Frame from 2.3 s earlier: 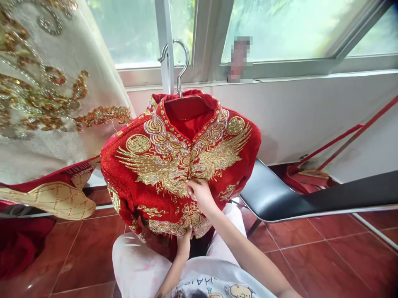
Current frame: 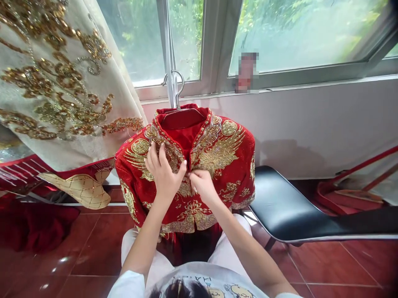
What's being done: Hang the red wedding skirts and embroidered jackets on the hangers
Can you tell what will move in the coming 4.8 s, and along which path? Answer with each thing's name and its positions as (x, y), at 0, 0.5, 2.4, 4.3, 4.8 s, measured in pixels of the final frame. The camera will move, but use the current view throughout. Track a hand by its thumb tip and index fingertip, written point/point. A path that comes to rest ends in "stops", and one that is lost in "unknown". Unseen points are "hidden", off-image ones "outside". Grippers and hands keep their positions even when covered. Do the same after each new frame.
red jacket with gold phoenix embroidery: (188, 170) (210, 172) hidden (365, 214) (365, 214)
red pleated skirt with gold motifs: (187, 244) (187, 244) (181, 191) (190, 185) (187, 180)
left hand: (185, 161)/(164, 145) (138, 180)/(134, 166) (127, 188)/(129, 189) (187, 229)/(185, 228) (181, 215)/(181, 212)
right hand: (189, 177)/(192, 185) (255, 214)/(256, 220) unknown

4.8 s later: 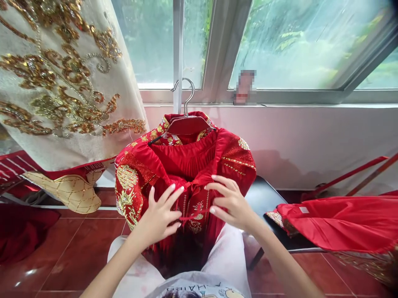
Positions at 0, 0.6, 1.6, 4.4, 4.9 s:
red pleated skirt with gold motifs: (185, 186) (186, 190) (185, 196) (322, 213) (322, 213)
red and black hanger: (187, 125) (187, 125) (187, 125) (175, 125) (191, 121)
left hand: (180, 223)/(180, 220) (187, 185)/(185, 183) (153, 167)/(137, 152) (116, 130)/(122, 125) (136, 133)/(141, 127)
right hand: (207, 206)/(213, 212) (191, 184)/(187, 189) (218, 153)/(237, 138) unknown

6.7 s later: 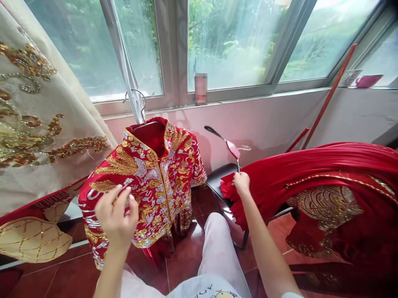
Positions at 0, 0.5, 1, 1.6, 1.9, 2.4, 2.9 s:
red jacket with gold and silver dragon embroidery: (152, 182) (152, 182) (150, 182) (153, 184) (156, 185) (155, 185) (172, 179)
left hand: (131, 199)/(130, 188) (156, 200)/(153, 192) (160, 163)/(157, 156) (139, 172)/(146, 168) (136, 171)/(141, 170) (133, 175)/(139, 173) (88, 173)/(92, 169)

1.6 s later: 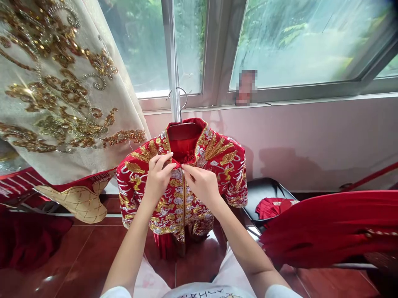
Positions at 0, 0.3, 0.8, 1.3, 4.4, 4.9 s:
red jacket with gold and silver dragon embroidery: (182, 182) (184, 184) (183, 183) (200, 180) outside (352, 224)
red skirt with silver and gold panels: (180, 240) (180, 240) (180, 240) (180, 240) (180, 190) (179, 190)
left hand: (171, 167)/(177, 165) (168, 166)/(173, 165) (165, 169)/(171, 168) (130, 160)/(133, 157) (143, 178)/(139, 176) (177, 187)/(171, 183)
right hand: (185, 172)/(180, 170) (181, 173)/(184, 174) (177, 176)/(177, 186) (206, 245)/(202, 250) outside unknown

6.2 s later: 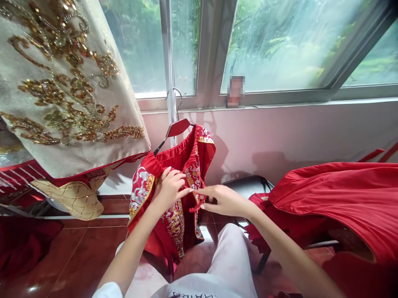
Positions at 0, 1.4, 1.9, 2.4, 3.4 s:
red skirt with silver and gold panels: (173, 197) (183, 192) (179, 190) (174, 191) (164, 203)
left hand: (191, 187)/(186, 186) (161, 175)/(165, 176) (159, 176)/(162, 178) (149, 164)/(134, 152) (95, 165)/(104, 164)
right hand: (201, 204)/(196, 201) (167, 185)/(166, 187) (171, 196)/(171, 204) (192, 168)/(204, 154) (221, 148)/(214, 146)

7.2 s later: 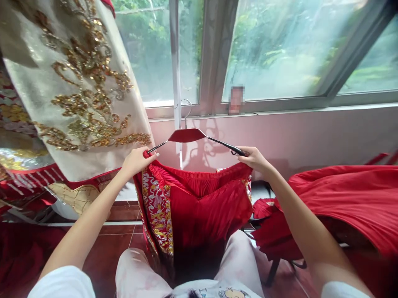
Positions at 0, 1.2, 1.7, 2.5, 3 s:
red skirt with silver and gold panels: (193, 207) (188, 199) (185, 201) (184, 198) (182, 200)
left hand: (158, 154)/(150, 158) (150, 158)/(147, 159) (141, 163)/(137, 172) (143, 150)/(139, 156) (121, 179)/(123, 161)
right hand: (235, 158)/(228, 154) (207, 140)/(211, 143) (191, 131)/(205, 138) (190, 133)/(203, 141) (190, 134)/(201, 145)

